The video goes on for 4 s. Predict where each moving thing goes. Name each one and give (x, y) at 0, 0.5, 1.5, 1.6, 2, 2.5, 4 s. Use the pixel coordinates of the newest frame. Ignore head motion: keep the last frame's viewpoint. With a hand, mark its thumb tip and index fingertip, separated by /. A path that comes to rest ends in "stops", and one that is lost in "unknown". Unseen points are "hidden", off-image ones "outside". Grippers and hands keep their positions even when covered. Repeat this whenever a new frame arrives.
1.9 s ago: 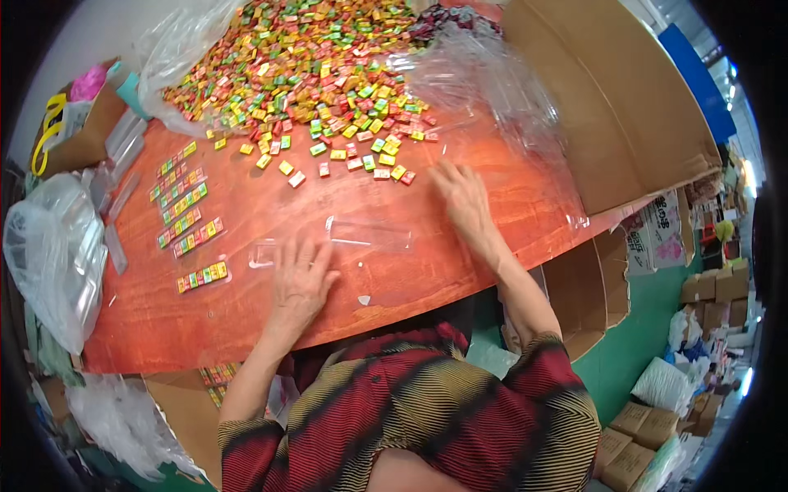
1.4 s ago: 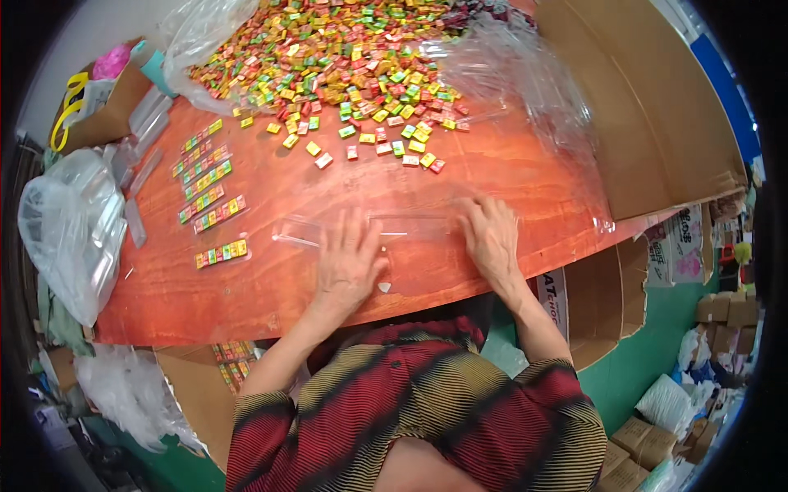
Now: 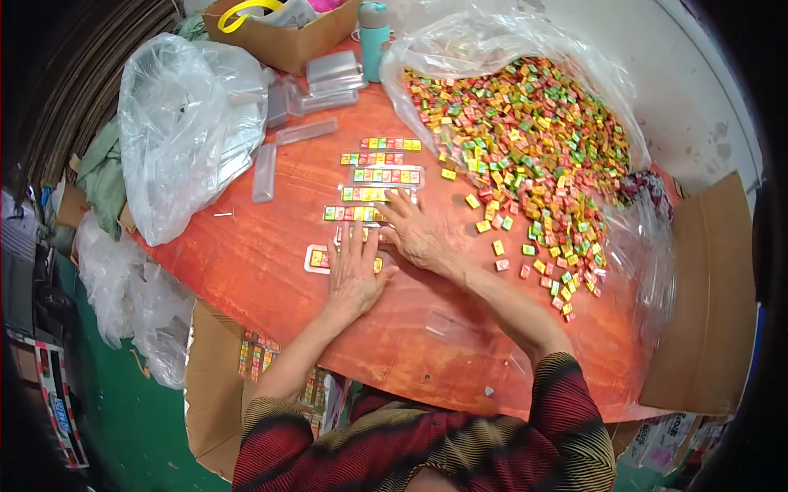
clear tray filled with candies: (345, 261) (345, 248) (321, 204) stops
clear tray filled with candies: (372, 236) (377, 230) (331, 189) (340, 187) (346, 182) stops
clear tray filled with candies: (357, 214) (364, 211) (330, 171) (338, 169) stops
clear tray filled with candies: (377, 194) (370, 193) (338, 153) (348, 153) stops
clear plastic tray: (462, 332) (462, 332) (462, 332) (462, 332) (462, 332) (464, 333) (476, 347)
left hand: (401, 270)/(376, 231) (387, 255)/(370, 215) (344, 219)/(329, 181) (340, 213)/(328, 175) (473, 245)/(480, 207) (466, 334)/(475, 299) (481, 284)/(485, 266)
right hand: (382, 233)/(382, 203) (366, 182)/(372, 148) (347, 196)/(354, 167) (356, 191)/(364, 165) (532, 247)/(539, 220) (499, 358)/(508, 331) (519, 270)/(520, 266)

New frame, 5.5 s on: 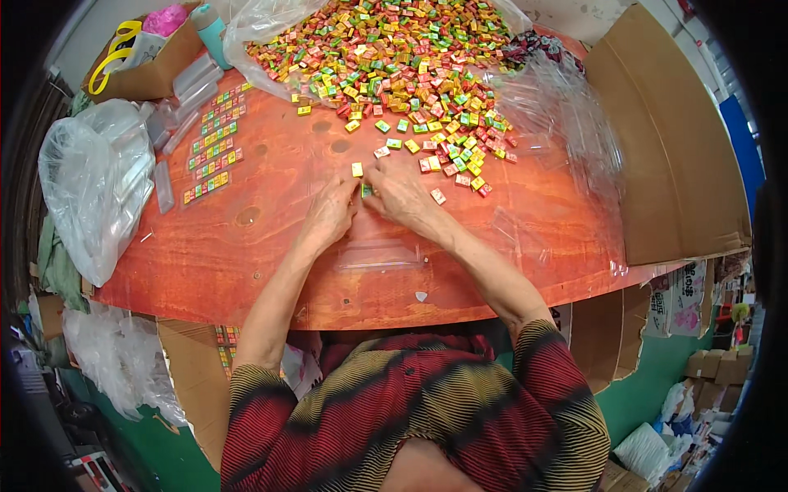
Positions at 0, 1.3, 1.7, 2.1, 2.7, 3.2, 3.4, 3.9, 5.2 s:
clear plastic tray: (382, 257) (382, 257) (382, 257) (382, 257) (382, 257) (382, 257) (382, 259) (360, 258) (274, 241)
row of wrapped candies: hidden (368, 192) (402, 197) (406, 196) (410, 196) (384, 248) (382, 252) (359, 257) (272, 242)
left hand: (355, 211)/(361, 180) (374, 214)/(375, 181) (402, 216)/(405, 183) (405, 215)/(410, 187) (402, 212)/(406, 188) (378, 259)/(379, 235) (372, 272)/(367, 243) (379, 290)/(373, 252) (376, 182)/(372, 170)
right hand: (374, 199)/(378, 183) (436, 199)/(435, 191) (425, 205)/(430, 196) (473, 196)/(479, 188) (427, 207)/(427, 195) (403, 257)/(396, 234) (406, 273)/(401, 246) (395, 297)/(399, 257) (381, 144)/(374, 131)

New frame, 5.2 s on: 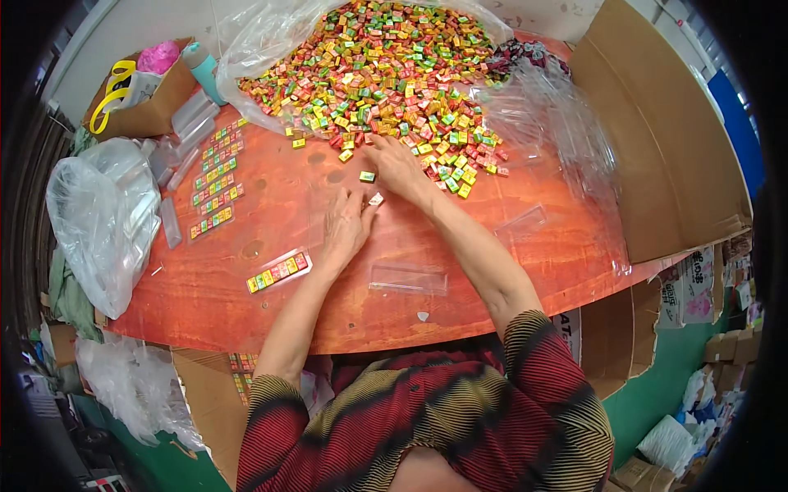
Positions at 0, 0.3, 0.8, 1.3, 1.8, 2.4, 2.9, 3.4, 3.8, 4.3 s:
row of wrapped candies: hidden hidden hidden hidden (388, 222) (409, 219) (412, 222) (412, 222) (415, 224) (417, 226)
left hand: (371, 207)/(366, 195) (376, 218)/(375, 204) (360, 227)/(358, 210) (371, 223)/(366, 208) (395, 237)/(391, 212) (411, 229)/(411, 211) (412, 234)/(417, 215) (414, 234)/(422, 213) (411, 236)/(421, 214) (403, 243)/(407, 214)
right hand: (373, 169)/(365, 157) (397, 196)/(382, 186) (376, 217)/(372, 211) (384, 214)/(377, 204) (421, 215)/(410, 199) (443, 226)/(435, 213) (434, 219)/(436, 203) (455, 226)/(447, 215) (434, 235)/(426, 215) (465, 202)/(472, 194)

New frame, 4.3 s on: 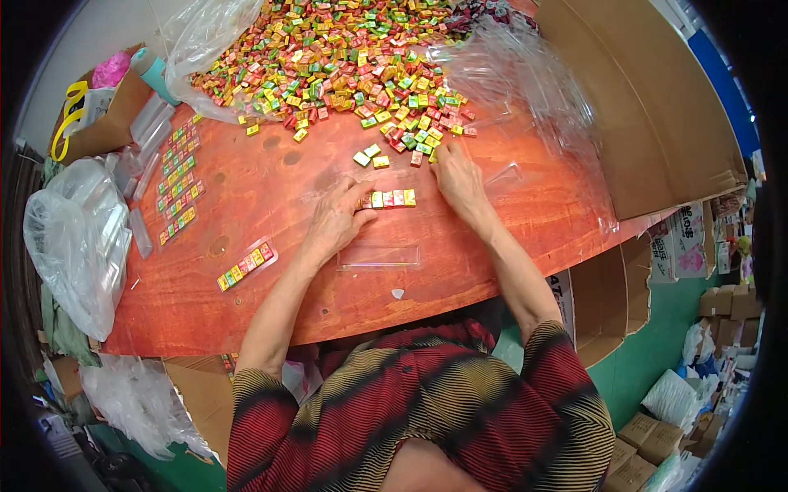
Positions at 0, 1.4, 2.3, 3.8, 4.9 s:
clear plastic tray: (246, 266) (246, 266) (246, 266) (221, 257) (220, 261)
clear plastic tray: (379, 256) (379, 256) (368, 265) (225, 284) (225, 287)
clear plastic tray: (497, 181) (497, 181) (497, 181) (431, 215) (378, 232)
row of wrapped candies: (245, 266) (245, 266) (245, 266) (222, 256) (220, 261)
row of wrapped candies: (385, 199) (380, 201) (368, 264) (228, 281) (225, 287)
left hand: (373, 219)/(373, 188) (376, 213)/(379, 191) (380, 301)/(358, 259) (246, 274)/(221, 248) (385, 250)/(382, 220)
right hand: (435, 169)/(442, 159) (406, 211)/(400, 192) (397, 318)/(406, 261) (437, 216)/(439, 198) (477, 138)/(481, 128)

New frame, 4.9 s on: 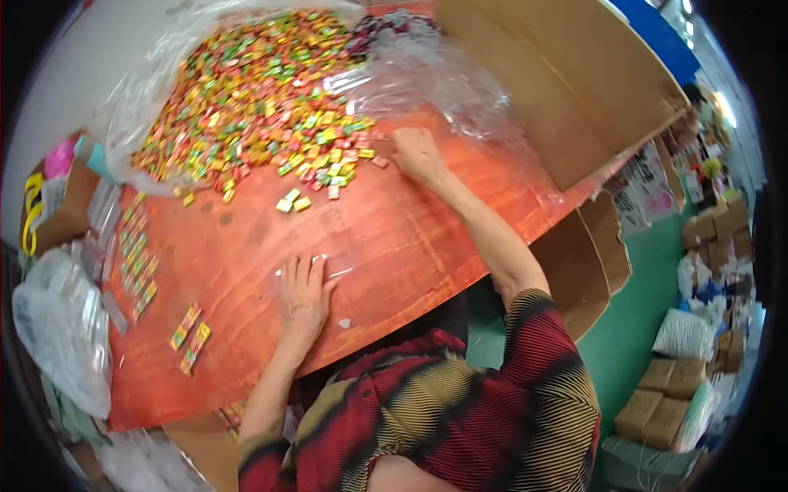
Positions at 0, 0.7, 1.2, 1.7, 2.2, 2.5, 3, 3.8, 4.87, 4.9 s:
clear plastic tray: (315, 271) (309, 272) (289, 292) (294, 283) (302, 285) (296, 284) (294, 298) stops
clear plastic tray: (400, 133) (378, 244) (361, 253) (361, 253) (361, 253) (361, 253) hidden hidden hidden hidden
clear plastic tray: hidden hidden hidden (448, 161) (425, 191) (425, 191) hidden hidden hidden hidden
left hand: (331, 284)/(320, 258) (285, 287)/(265, 259) (300, 312)/(286, 284) (299, 305)/(285, 279) (310, 299)/(295, 273) (307, 298)/(291, 272) (303, 291)/(284, 264) (281, 253)/(265, 234) (298, 244)/(289, 216) (298, 244)/(289, 217)
right hand: (396, 153)/(396, 141) (365, 260)/(349, 233) (377, 223)/(372, 193) (432, 202)/(429, 182) (467, 195)/(456, 176) (488, 185)/(484, 168) (406, 224)/(400, 205) (312, 207)/(311, 201) (313, 220)/(302, 209) (313, 220)/(304, 210)

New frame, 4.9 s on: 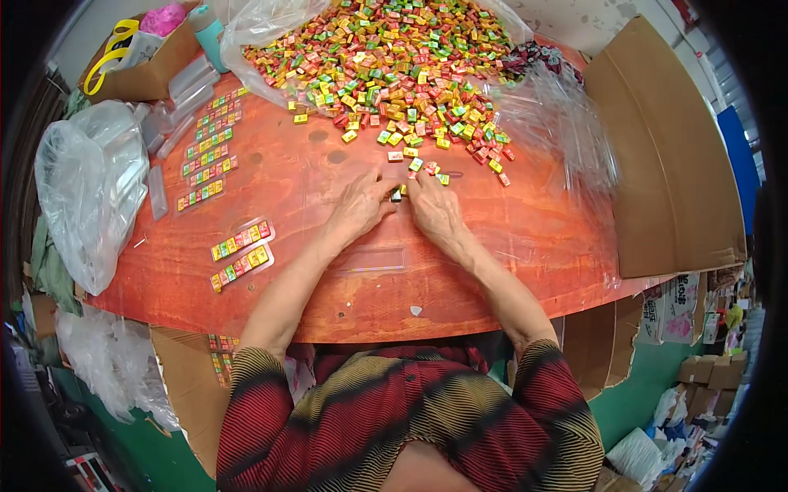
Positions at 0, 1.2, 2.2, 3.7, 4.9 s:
clear plastic tray: (367, 260) (367, 260) (367, 260) (363, 262) (351, 264)
row of wrapped candies: (392, 196) (392, 206) (394, 205) (363, 261) (350, 263)
green wrapped candy: hidden (442, 178) (442, 178) (442, 178) (451, 193)
left hand: (394, 212)/(399, 184) (392, 226)/(395, 191) (386, 225)/(389, 190) (354, 289)/(350, 250) (353, 295)/(345, 270)
right hand: (417, 197)/(413, 184) (441, 205)/(445, 190) (423, 222)/(412, 188) (410, 246)/(404, 236) (453, 199)/(452, 176)

